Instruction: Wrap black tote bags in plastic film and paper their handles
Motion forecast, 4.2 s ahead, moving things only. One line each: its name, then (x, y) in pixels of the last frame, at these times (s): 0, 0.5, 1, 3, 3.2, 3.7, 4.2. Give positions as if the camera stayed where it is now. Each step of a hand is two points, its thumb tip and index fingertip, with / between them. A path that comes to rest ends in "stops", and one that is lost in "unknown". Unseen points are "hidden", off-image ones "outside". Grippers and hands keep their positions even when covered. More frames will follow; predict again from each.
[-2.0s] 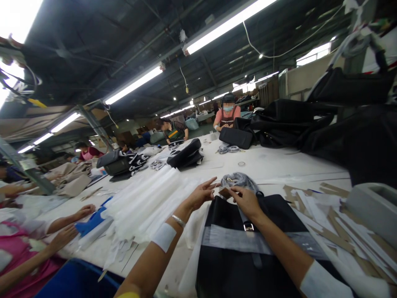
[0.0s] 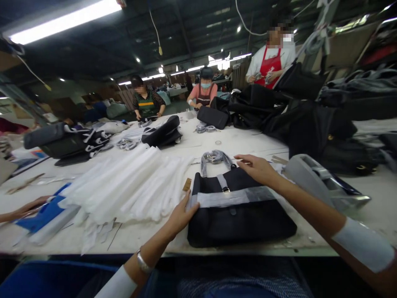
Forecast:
black tote bag with film band and buckle: (237, 207) (235, 206) (229, 202) hidden hidden hidden (215, 182)
left hand: (199, 203)/(190, 190) (192, 203)/(189, 195) (184, 235)/(187, 224) unknown
right hand: (237, 163)/(233, 158) (275, 200)/(273, 197) (248, 210)/(237, 200) unknown

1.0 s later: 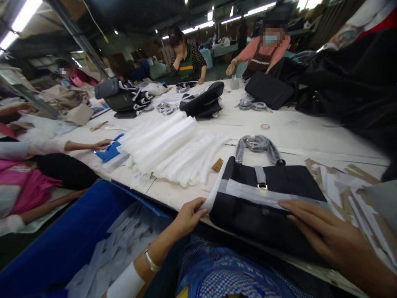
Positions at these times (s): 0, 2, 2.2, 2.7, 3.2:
black tote bag with film band and buckle: (268, 203) hidden hidden hidden (255, 175)

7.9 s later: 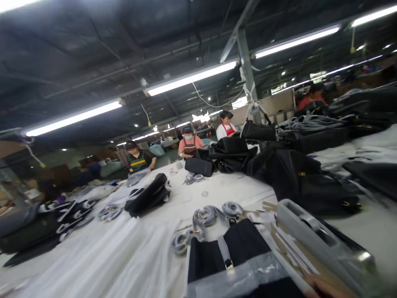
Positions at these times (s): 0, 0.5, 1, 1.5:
black tote bag with film band and buckle: hidden hidden (242, 296) outside

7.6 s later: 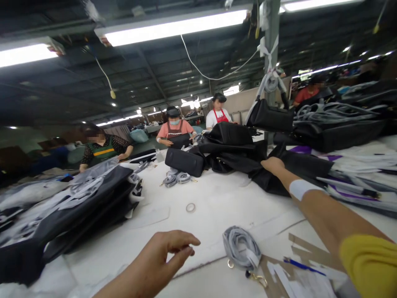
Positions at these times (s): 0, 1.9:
black tote bag with wrapped handles: (295, 172) (304, 210)
left hand: (193, 250)/(201, 247) (245, 148)/(241, 146)
right hand: (259, 161)/(265, 164) (274, 209)/(279, 222)

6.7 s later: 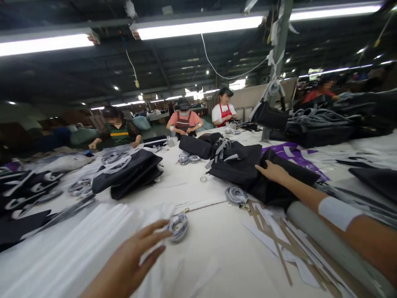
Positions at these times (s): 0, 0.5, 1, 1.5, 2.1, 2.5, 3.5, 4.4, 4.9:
black tote bag with wrapped handles: hidden hidden (261, 123) outside outside outside (261, 278) (274, 290) outside
right hand: (255, 164)/(266, 161) (271, 153)/(274, 156) (292, 133)/(288, 122) outside outside/(306, 274) outside/(313, 278) outside/(294, 261) outside/(297, 257) outside/(300, 282)

